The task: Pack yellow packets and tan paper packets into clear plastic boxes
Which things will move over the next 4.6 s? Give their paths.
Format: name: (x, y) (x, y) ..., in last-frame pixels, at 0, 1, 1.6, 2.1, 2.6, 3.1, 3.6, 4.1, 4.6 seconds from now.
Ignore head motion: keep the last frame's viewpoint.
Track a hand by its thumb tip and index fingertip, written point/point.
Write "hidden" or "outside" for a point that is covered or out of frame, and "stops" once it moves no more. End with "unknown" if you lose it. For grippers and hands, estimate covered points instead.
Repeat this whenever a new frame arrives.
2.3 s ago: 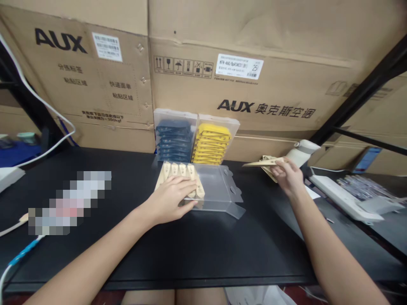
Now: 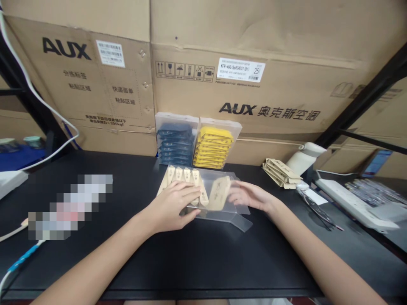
tan paper packet: (219, 193) (212, 193) (211, 190) (205, 185) stops
tan paper packet: hidden hidden hidden (278, 165) (278, 165) (279, 167) (280, 168) (260, 164) (254, 196)
clear plastic box for tan packets: (201, 194) (209, 201) (207, 201) (205, 199) (199, 193) stops
left hand: (198, 209)/(205, 193) (205, 220)/(213, 203) (207, 221)/(217, 209) (207, 219)/(219, 202) (202, 213)/(213, 197) stops
right hand: (233, 182)/(227, 186) (224, 196)/(214, 194) (226, 194)/(213, 187) (233, 187)/(225, 185) (268, 168)/(268, 169) (283, 173)/(289, 174) (283, 174)/(286, 173) (276, 164)/(274, 169) (257, 183)/(256, 187)

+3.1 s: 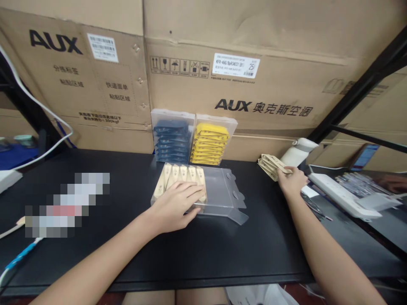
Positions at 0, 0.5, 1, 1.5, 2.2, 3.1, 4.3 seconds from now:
tan paper packet: (273, 163) (274, 164) (255, 160) (249, 191) (223, 187) (216, 194) (208, 194)
right hand: (277, 169)/(283, 169) (277, 169)/(280, 169) (270, 160)/(268, 165) (252, 178)/(251, 183) (233, 174)/(229, 181) (224, 187)/(216, 184) (215, 207)/(206, 180)

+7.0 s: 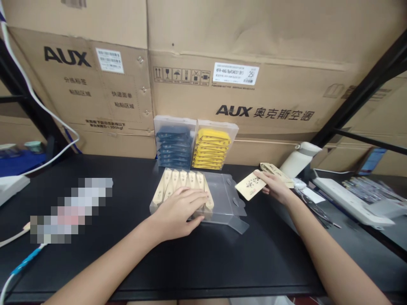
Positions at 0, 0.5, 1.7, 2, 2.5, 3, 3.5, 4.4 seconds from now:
tan paper packet: (251, 185) (245, 200) (221, 199) (226, 197) (225, 198) (221, 197) (219, 195) (216, 194)
right hand: (254, 173)/(256, 180) (246, 188)/(243, 189) (223, 194)/(216, 192) (224, 187)/(218, 191) (222, 192)/(217, 183) (222, 196)/(219, 191) (218, 192)/(228, 196) (215, 198)/(222, 197)

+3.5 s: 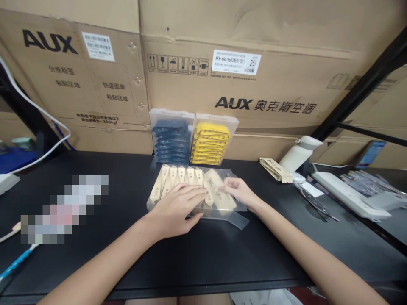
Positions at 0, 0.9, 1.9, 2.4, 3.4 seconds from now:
tan paper packet: (219, 191) (216, 191) (209, 187) (207, 184) (205, 183)
right hand: (218, 188)/(227, 192) (215, 194)/(222, 193) (219, 203)/(213, 189) (213, 206)/(209, 178) (213, 200)/(208, 181)

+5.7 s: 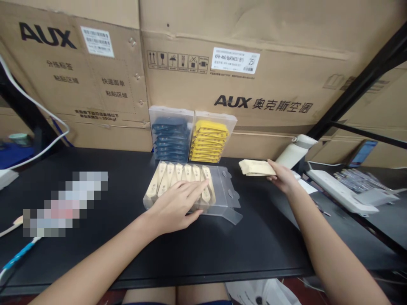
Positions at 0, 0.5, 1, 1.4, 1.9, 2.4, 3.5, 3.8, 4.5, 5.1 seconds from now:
tan paper packet: hidden (247, 184) (242, 187) (231, 183) (223, 191) (221, 190) (216, 187) (214, 189) (212, 189) (210, 188)

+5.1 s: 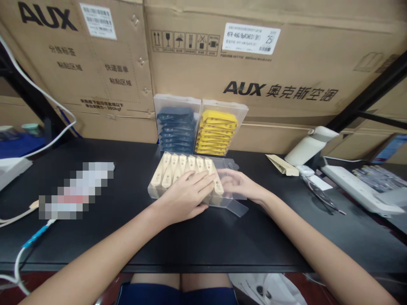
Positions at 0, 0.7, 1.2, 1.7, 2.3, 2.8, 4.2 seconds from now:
tan paper packet: (282, 165) (282, 165) (276, 164) (279, 155) (259, 175) (251, 190) (223, 174)
right hand: (222, 188)/(213, 172) (243, 171)/(242, 169) (274, 163)/(282, 159) (278, 155)/(276, 153) (268, 148)/(254, 156) (244, 191)/(232, 168) (244, 180)/(228, 173)

